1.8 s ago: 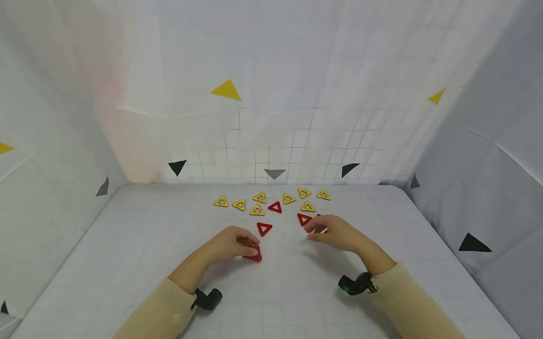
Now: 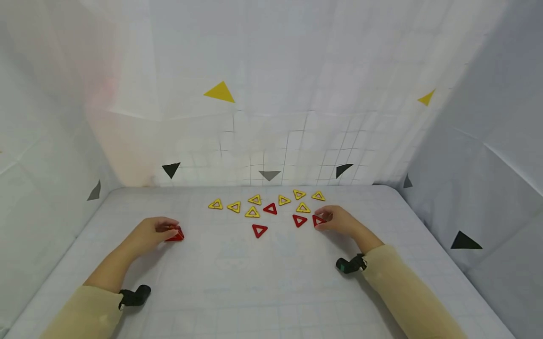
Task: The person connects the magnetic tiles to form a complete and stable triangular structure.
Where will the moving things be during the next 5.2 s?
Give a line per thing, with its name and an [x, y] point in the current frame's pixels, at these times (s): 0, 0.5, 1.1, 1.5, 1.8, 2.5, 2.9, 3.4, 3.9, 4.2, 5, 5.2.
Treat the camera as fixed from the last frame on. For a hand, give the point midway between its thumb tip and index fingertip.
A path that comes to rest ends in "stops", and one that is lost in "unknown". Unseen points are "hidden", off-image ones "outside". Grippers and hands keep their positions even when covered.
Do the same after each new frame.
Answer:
red triangular magnetic tile: [318, 220] [318, 221] [319, 223] [320, 224] [320, 225] [318, 230] [317, 231] [316, 233] [313, 235] [311, 237] [299, 243] [294, 246]
yellow triangular magnetic tile: [216, 205] [216, 205] [216, 205] [216, 205] [216, 205] [216, 205] [216, 204] [216, 205] [218, 213] [219, 220] [231, 240] [234, 245]
left hand: [183, 229] [180, 227] [177, 226] [180, 218] [203, 207] [221, 203] [224, 203] [224, 206] [226, 215] [227, 223] [241, 244] [244, 248]
right hand: [320, 221] [320, 222] [322, 225] [322, 227] [322, 228] [320, 232] [320, 234] [319, 235] [316, 237] [314, 239] [301, 247] [296, 249]

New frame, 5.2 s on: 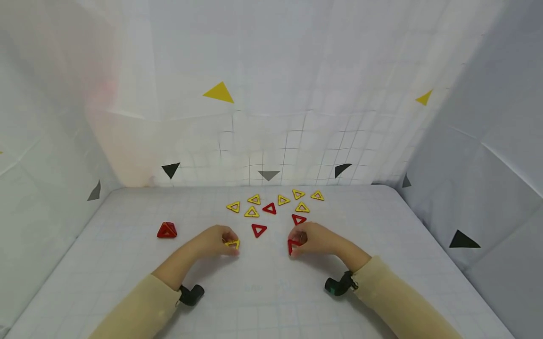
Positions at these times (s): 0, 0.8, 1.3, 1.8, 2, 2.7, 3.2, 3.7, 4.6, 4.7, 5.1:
red triangular magnetic tile: [293, 246] [277, 251] [277, 251] [276, 251] [275, 252] [272, 254] [268, 256] [266, 257] [270, 258] stops
yellow triangular magnetic tile: [233, 245] [243, 250] [242, 251] [242, 254] [241, 256] [251, 258] [253, 259] [254, 259] [259, 261] stops
left hand: [243, 248] [253, 256] [252, 256] [248, 258] [247, 258] [254, 261] [256, 262] [257, 261] [260, 262] stops
right hand: [295, 248] [280, 254] [282, 254] [280, 254] [280, 255] [275, 257] [272, 259] [271, 259] [274, 259] stops

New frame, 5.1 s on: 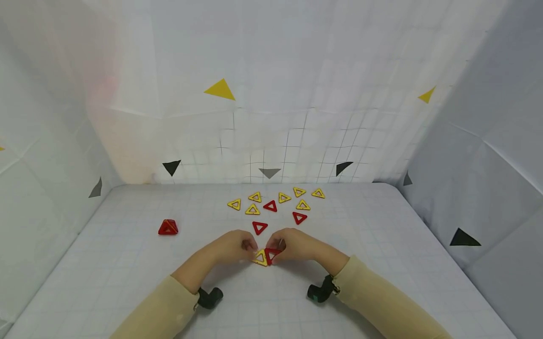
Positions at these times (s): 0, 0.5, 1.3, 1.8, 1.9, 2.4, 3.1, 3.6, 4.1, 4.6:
red triangular magnetic tile: [260, 227] [260, 227] [259, 228] [255, 231] [254, 232] [249, 240] [246, 252] [246, 253] [250, 254] [251, 254]
left hand: [261, 255] [259, 231] [265, 231] [262, 234] [262, 236] [256, 244] [252, 255] [253, 256] stops

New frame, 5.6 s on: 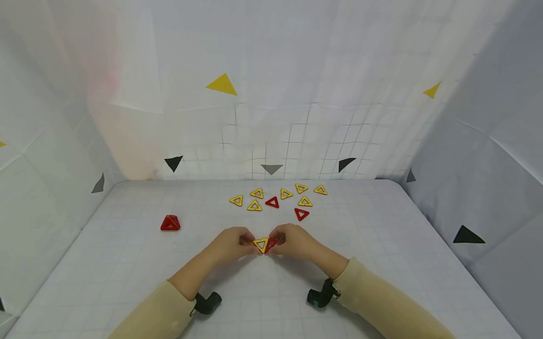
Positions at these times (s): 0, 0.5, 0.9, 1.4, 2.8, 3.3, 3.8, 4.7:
right hand: [275, 246] [273, 245] [272, 245] [270, 246] [275, 247] [280, 237] [303, 212] [309, 201]

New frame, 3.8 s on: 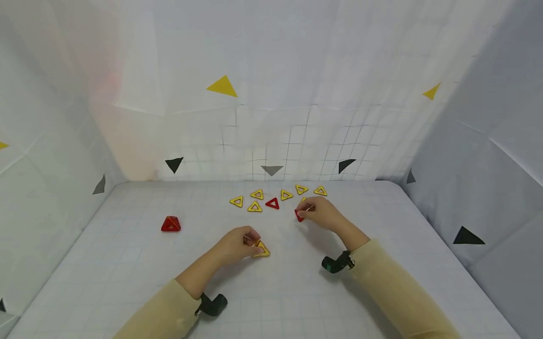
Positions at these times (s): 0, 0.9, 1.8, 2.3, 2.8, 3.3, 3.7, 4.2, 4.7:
yellow triangular magnetic tile: [304, 202] [304, 202] [310, 204] [313, 208] [305, 219] [298, 232] [289, 243] [279, 251] [275, 252]
right hand: [303, 213] [310, 202] [315, 203] [317, 208] [311, 220] [303, 233] [295, 244] [284, 252] [279, 254]

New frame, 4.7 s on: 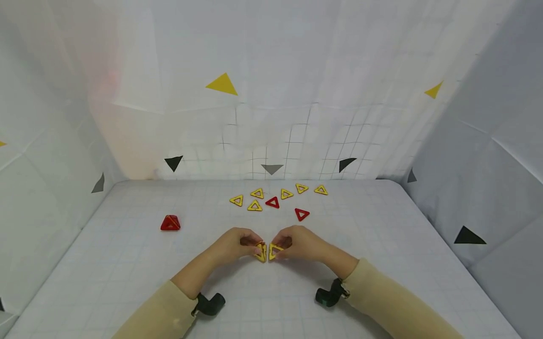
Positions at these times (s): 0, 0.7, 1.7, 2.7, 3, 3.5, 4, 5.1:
right hand: [279, 253] [277, 254] [274, 250] [268, 251] [267, 251] [267, 251] [268, 250] [284, 241]

